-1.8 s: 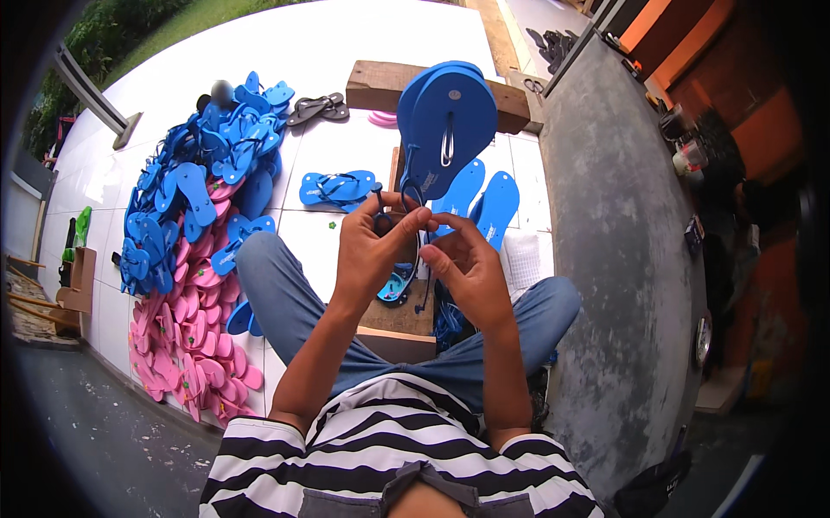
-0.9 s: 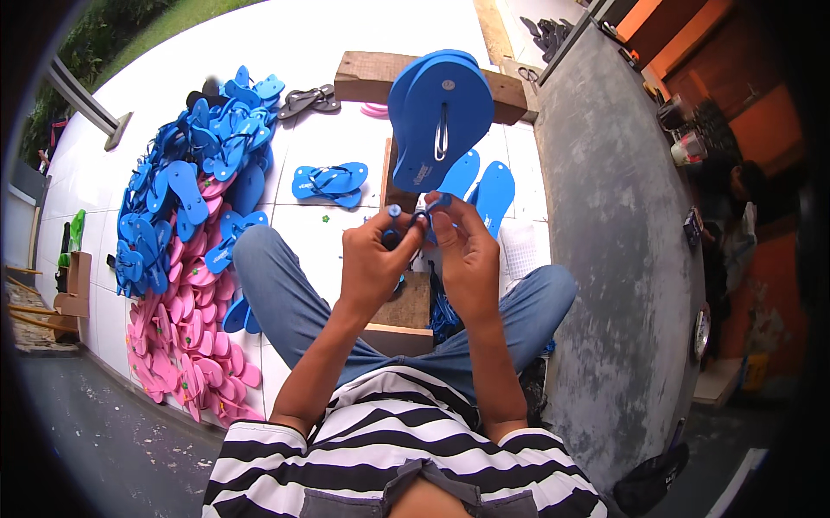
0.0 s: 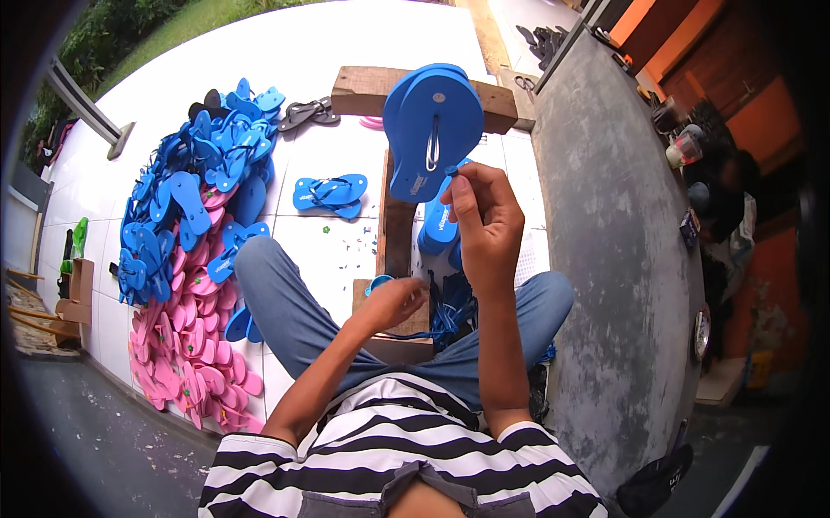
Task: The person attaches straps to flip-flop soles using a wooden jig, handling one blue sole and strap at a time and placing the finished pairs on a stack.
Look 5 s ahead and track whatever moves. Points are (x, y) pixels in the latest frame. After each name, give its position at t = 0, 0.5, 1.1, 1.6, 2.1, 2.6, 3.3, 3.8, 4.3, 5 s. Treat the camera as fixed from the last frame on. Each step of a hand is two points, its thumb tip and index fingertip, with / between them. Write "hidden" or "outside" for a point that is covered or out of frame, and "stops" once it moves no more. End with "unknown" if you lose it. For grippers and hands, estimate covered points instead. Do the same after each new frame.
blue flip-flop sole: (436, 133) (436, 135) (429, 140) (427, 147) (402, 242) (395, 199) (429, 215) (443, 131) (440, 141) (440, 141)
dark blue flip-flop strap: (453, 179) (454, 192) (451, 188) (430, 164) (416, 258) (399, 271) (422, 238) (440, 213) (422, 246) (427, 222)
left hand: (423, 300)/(424, 288) (430, 106)/(432, 66) (437, 127)/(428, 97) (424, 128)/(425, 114) (400, 225)/(395, 208) (368, 207)/(339, 179) (413, 204)/(406, 176) (428, 105)/(406, 107) (418, 252)/(417, 254) (357, 252)/(361, 247)
right hand: (456, 183)/(455, 177) (438, 184)/(443, 175) (460, 137)/(479, 115) (438, 128)/(446, 114) (411, 254)/(433, 242) (433, 231)/(370, 235) (426, 210)/(451, 183) (439, 139)/(515, 109) (419, 264)/(422, 261) (481, 282)/(476, 285)

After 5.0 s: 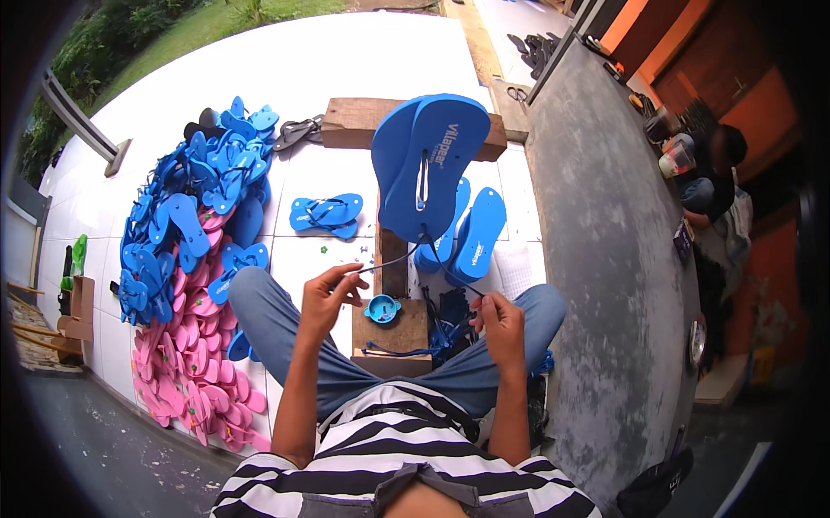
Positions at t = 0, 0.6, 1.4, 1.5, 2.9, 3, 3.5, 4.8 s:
blue flip-flop sole: (434, 166) (434, 166) (436, 152) (437, 156) (416, 298) (421, 312) (437, 352) (399, 237)
dark blue flip-flop strap: (423, 246) (424, 262) (420, 220) (423, 228) hidden hidden hidden hidden
left hand: (355, 276)/(359, 271) (420, 258)/(418, 262) (440, 146)/(426, 119) (441, 154)/(425, 128) (413, 299)/(409, 265) (415, 312)/(412, 279) (430, 379)/(422, 361) (417, 248)/(378, 212)
right hand: (477, 303)/(472, 306) (432, 253)/(423, 244) (433, 188)/(435, 191) (434, 193)/(436, 197) (391, 308)/(407, 273) (392, 313)/(411, 275) (412, 365)/(442, 335) (427, 241)/(437, 220)

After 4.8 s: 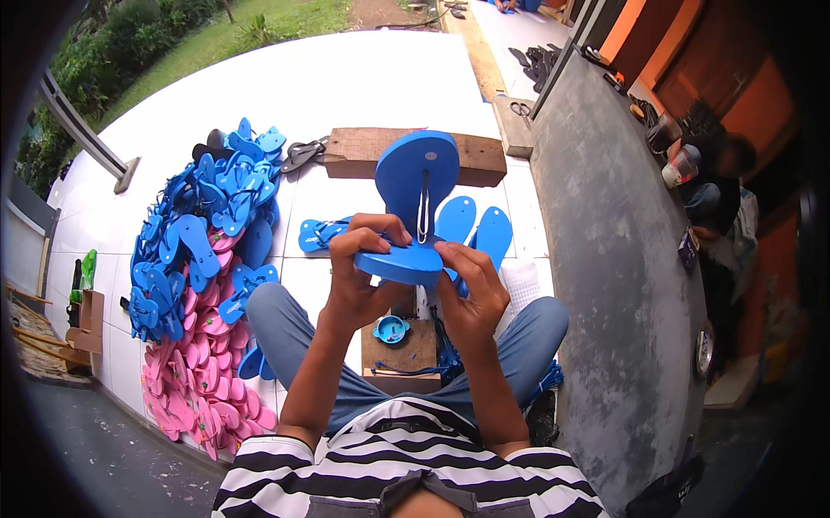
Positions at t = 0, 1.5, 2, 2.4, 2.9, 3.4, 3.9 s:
blue flip-flop sole: (405, 264) (412, 189) (410, 194) (428, 185) (413, 216) (414, 203) (413, 212)
dark blue flip-flop strap: hidden (392, 246) (422, 255) (421, 246) (430, 267) (424, 244) (422, 258)
left hand: (422, 275)/(383, 243) (428, 283)/(426, 281) (396, 172)/(377, 137) (426, 171)/(409, 147) (422, 184)/(396, 149) (423, 171)/(398, 139) (425, 175)/(404, 139)
right hand: (432, 267)/(441, 248) (423, 252)/(428, 243) (443, 228)/(425, 232) (434, 209)/(431, 220) (452, 231)/(442, 231) (435, 227)/(426, 230) (433, 227)/(424, 228)

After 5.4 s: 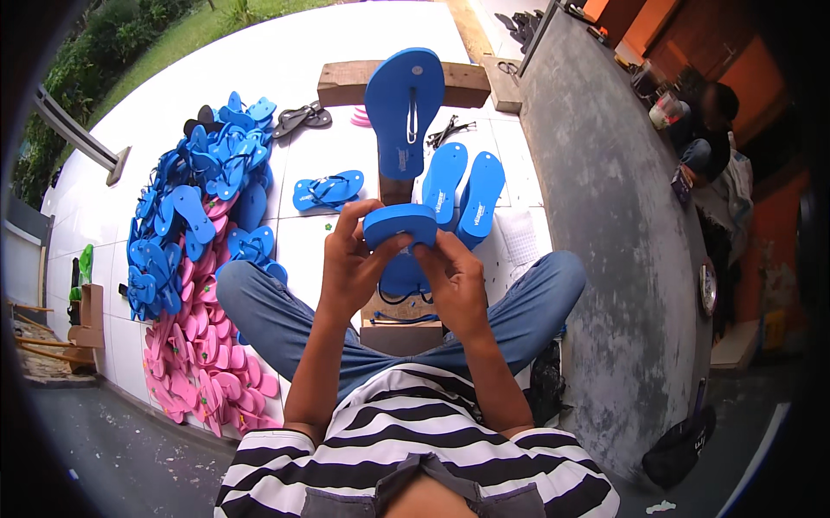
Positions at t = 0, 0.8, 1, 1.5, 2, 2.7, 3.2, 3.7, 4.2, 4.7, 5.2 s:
blue flip-flop sole: (402, 246) (457, 274) (444, 280) (452, 264) stops
blue flip-flop sole: (403, 110) (403, 110) (403, 110) (403, 110) (403, 110) (406, 113) (412, 124) (404, 250) (396, 201) (429, 205) (439, 158)
dark blue flip-flop strap: (402, 293) (463, 284) (462, 283) (461, 279) stops
dark blue flip-flop strap: (403, 319) (403, 319) (396, 320) (414, 235) (410, 118) (417, 114) (398, 77) (392, 211) (392, 179) (395, 111) (400, 22)
left hand: (407, 239)/(381, 205) (427, 304)/(420, 289) (428, 326)/(424, 317) (419, 256)/(423, 252) (389, 162)/(382, 141) (427, 76)/(416, 65) (424, 121)/(419, 96) (415, 247)/(407, 223) (392, 202)/(372, 172) (416, 215)/(412, 177) (415, 155)/(397, 126)
right hand: (415, 252)/(417, 228) (460, 268)/(455, 259) (448, 270)/(444, 261) (444, 233)/(433, 230) (439, 153)/(423, 160) (428, 128)/(426, 135) (427, 119)/(428, 99) (412, 253)/(431, 231) (433, 218)/(395, 231) (422, 207)/(439, 177) (420, 168)/(450, 125)

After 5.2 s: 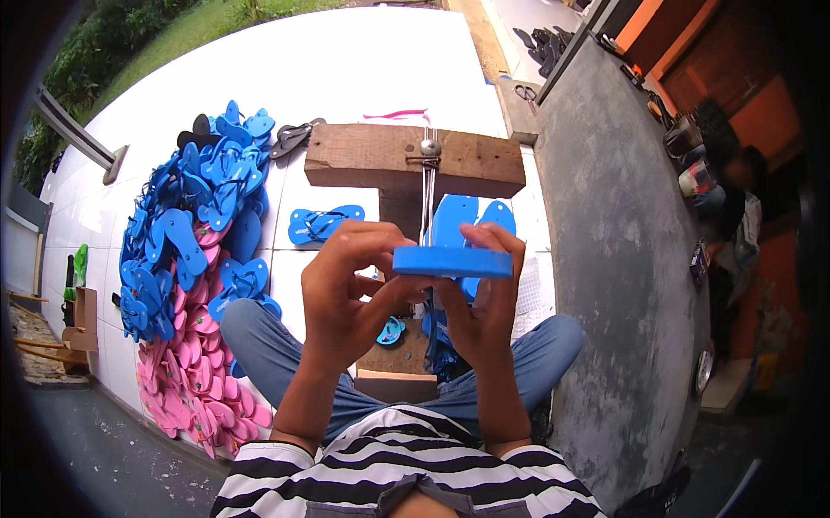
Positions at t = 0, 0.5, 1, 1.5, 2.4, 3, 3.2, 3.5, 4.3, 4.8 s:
blue flip-flop sole: (451, 262) (440, 183) (440, 183) (440, 183) (440, 183) (438, 177) (439, 174) (437, 224) (448, 258) (457, 287)
dark blue flip-flop strap: (431, 324) (409, 270) (411, 269) (421, 289) (428, 294) (431, 287) (422, 238) (428, 279) (429, 367) (458, 420)
left hand: (423, 270)/(404, 236) (408, 259)/(398, 253) (377, 320)/(377, 319) (419, 319)/(427, 299) (407, 288)/(415, 292) (443, 148)/(427, 124) (439, 166)/(427, 148) (424, 222)/(430, 203) (454, 267)/(447, 250) (460, 318)/(458, 290)
right hand: (428, 272)/(469, 227) (423, 271)/(450, 251) (442, 322)/(439, 317) (443, 333)/(434, 322) (443, 284)/(425, 271) (434, 261)/(434, 259) (429, 217)/(434, 223) (469, 260)/(490, 231) (429, 269)/(431, 227) (433, 314)/(445, 273)

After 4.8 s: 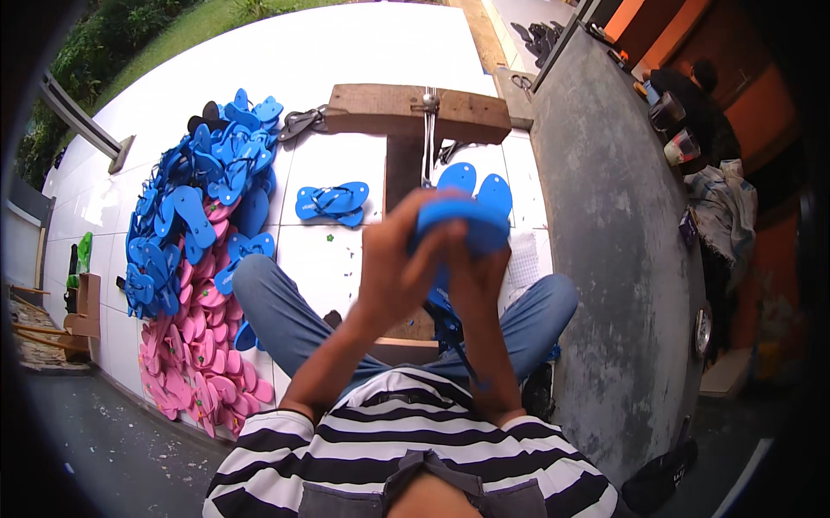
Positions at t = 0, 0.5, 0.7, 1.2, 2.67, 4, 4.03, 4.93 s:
blue flip-flop sole: (456, 236) (413, 275) (406, 271) (390, 289) (407, 250) (378, 226) (378, 224) (389, 245)
dark blue flip-flop strap: (460, 350) (426, 258) (388, 269) (395, 283) (418, 280) (384, 265) (384, 264) (380, 289)
left hand: (459, 239)/(457, 219) (410, 232)/(403, 231) (403, 229)/(397, 233) (393, 251)/(390, 251) (394, 245)/(399, 239) (383, 185)/(394, 177) (392, 186)/(400, 175) (402, 261)/(388, 224)
right hand: (434, 245)/(445, 210) (416, 259)/(445, 234) (396, 270)/(415, 261) (392, 293)/(400, 288) (411, 252)/(396, 265) (381, 275)/(394, 270) (380, 277)/(392, 273) (413, 236)/(422, 216)

